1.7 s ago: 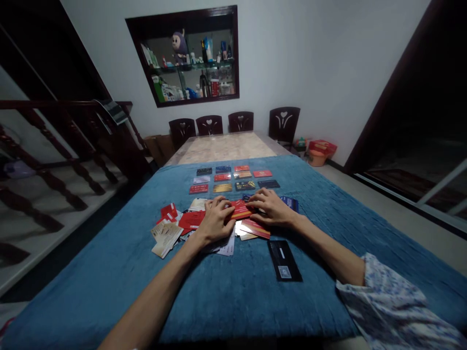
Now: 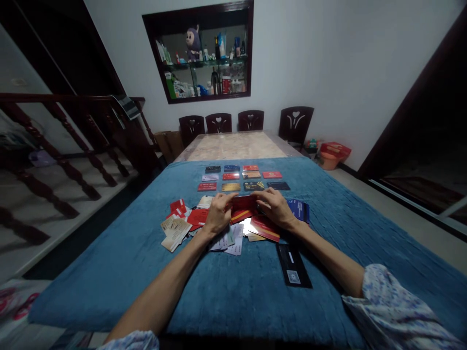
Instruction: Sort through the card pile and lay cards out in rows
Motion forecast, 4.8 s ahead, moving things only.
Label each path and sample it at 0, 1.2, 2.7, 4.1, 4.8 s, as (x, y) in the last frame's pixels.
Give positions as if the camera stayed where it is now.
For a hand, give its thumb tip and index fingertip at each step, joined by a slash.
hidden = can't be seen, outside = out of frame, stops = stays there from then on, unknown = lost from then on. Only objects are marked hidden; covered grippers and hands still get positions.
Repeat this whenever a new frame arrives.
red card with gold stripe: (244, 203) (242, 203) (241, 205) (230, 177) (230, 174)
left hand: (228, 206)/(239, 195) (234, 212)/(237, 197) (232, 214)/(235, 204) (221, 188)/(226, 182) (223, 181)/(226, 179)
right hand: (258, 200)/(250, 195) (252, 209)/(246, 194) (252, 213)/(246, 201) (240, 186)/(239, 182) (238, 180)/(238, 177)

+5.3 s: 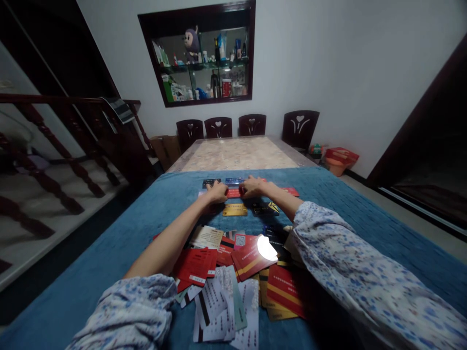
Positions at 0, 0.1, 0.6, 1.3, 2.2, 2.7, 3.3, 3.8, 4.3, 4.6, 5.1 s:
black card with cream back: (207, 237) (207, 237) (207, 237) (207, 237) (207, 237) (203, 238) (202, 238) (201, 231) (199, 227) stops
left hand: (224, 199)/(226, 198) (224, 200)/(226, 198) (223, 200)/(228, 195) (214, 209)/(224, 202) (190, 241)/(205, 233) (191, 243)/(207, 237) (187, 239)/(204, 233) (185, 231)/(199, 224) (185, 232)/(196, 220) (187, 234)/(196, 220) (185, 231)/(193, 217)
right hand: (244, 198)/(242, 194) (244, 198)/(242, 194) (244, 198)/(242, 194) (241, 197)/(239, 197) (211, 238)/(206, 233) (213, 245)/(210, 239) (218, 236)/(209, 232) (215, 228)/(210, 227) (213, 227)/(206, 217) (213, 225)/(207, 214) (217, 231)/(205, 213)

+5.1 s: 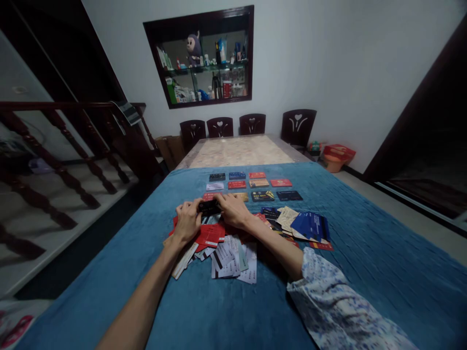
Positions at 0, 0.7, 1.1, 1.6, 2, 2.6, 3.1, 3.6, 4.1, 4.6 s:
black card with cream back: (209, 207) (210, 207) (211, 206) (227, 200) (244, 194) (260, 191) (261, 193) (261, 193) (261, 193) (265, 196)
left hand: (199, 213)/(204, 203) (200, 217)/(204, 201) (202, 215)/(204, 201) (215, 210)/(220, 196) (235, 203)/(238, 193) (251, 199)/(253, 190) (252, 202)/(254, 196) (252, 202)/(254, 196) (252, 202)/(255, 191) (242, 207)/(249, 201)
right hand: (224, 213)/(214, 199) (223, 208)/(215, 197) (224, 206)/(217, 198) (239, 206)/(234, 194) (258, 200)/(253, 190) (271, 197)/(268, 191) (273, 200)/(269, 193) (274, 198)/(269, 194) (274, 198)/(268, 195) (268, 198)/(261, 194)

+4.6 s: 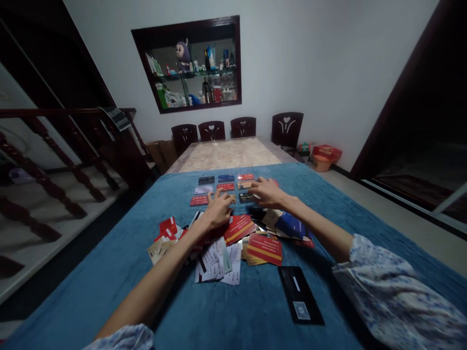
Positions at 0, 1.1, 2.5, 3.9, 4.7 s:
red card with gold stripe: (239, 229) (240, 230) (238, 224) (236, 221) (233, 218)
left hand: (229, 209)/(236, 203) (235, 242)/(236, 233) (223, 227)/(232, 223) (220, 227)/(230, 218) (221, 226)/(226, 210)
right hand: (254, 199)/(248, 196) (251, 232)/(243, 225) (252, 218)/(248, 220) (249, 219)/(240, 213) (246, 223)/(237, 207)

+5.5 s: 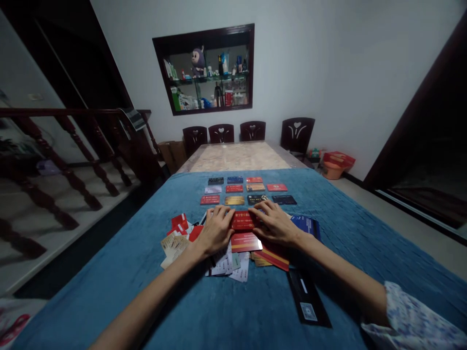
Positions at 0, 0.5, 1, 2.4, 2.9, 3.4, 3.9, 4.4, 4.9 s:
red card with gold stripe: (243, 220) (239, 213) (236, 201) (234, 186) stops
left hand: (230, 228)/(237, 212) (227, 222)/(234, 209) (226, 211)/(231, 202) (227, 193)/(229, 192) (227, 194)/(228, 191) (227, 194)/(230, 191) (222, 191)/(225, 188) (216, 200)/(221, 198) (205, 217)/(211, 214)
right hand: (254, 228)/(246, 210) (250, 222)/(244, 208) (246, 210)/(241, 200) (243, 191)/(241, 188) (243, 193)/(241, 189) (242, 194)/(243, 190) (241, 188)/(240, 184) (234, 191)/(232, 195) (225, 207)/(224, 210)

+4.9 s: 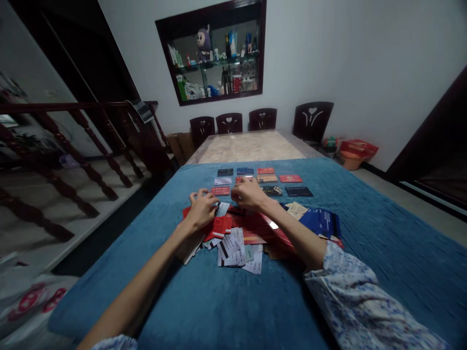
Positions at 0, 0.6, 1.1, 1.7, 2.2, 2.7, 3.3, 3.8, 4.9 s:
red card with round gold emblem: (218, 227) (214, 228) (215, 229) (218, 223) (217, 222) (220, 216) (218, 214) (217, 212) (217, 208)
left hand: (215, 207)/(221, 205) (209, 221)/(214, 225) (212, 225)/(221, 226) (217, 226)/(221, 224) (213, 222)/(221, 221) (209, 214)/(216, 209) (207, 216)/(215, 208) (206, 217)/(215, 207) (209, 217)/(213, 199)
right hand: (236, 198)/(234, 201) (222, 234)/(225, 224) (220, 239)/(222, 224) (228, 230)/(228, 227) (226, 226)/(226, 224) (231, 213)/(226, 214) (231, 214)/(221, 208) (228, 211)/(221, 205) (228, 211)/(223, 200)

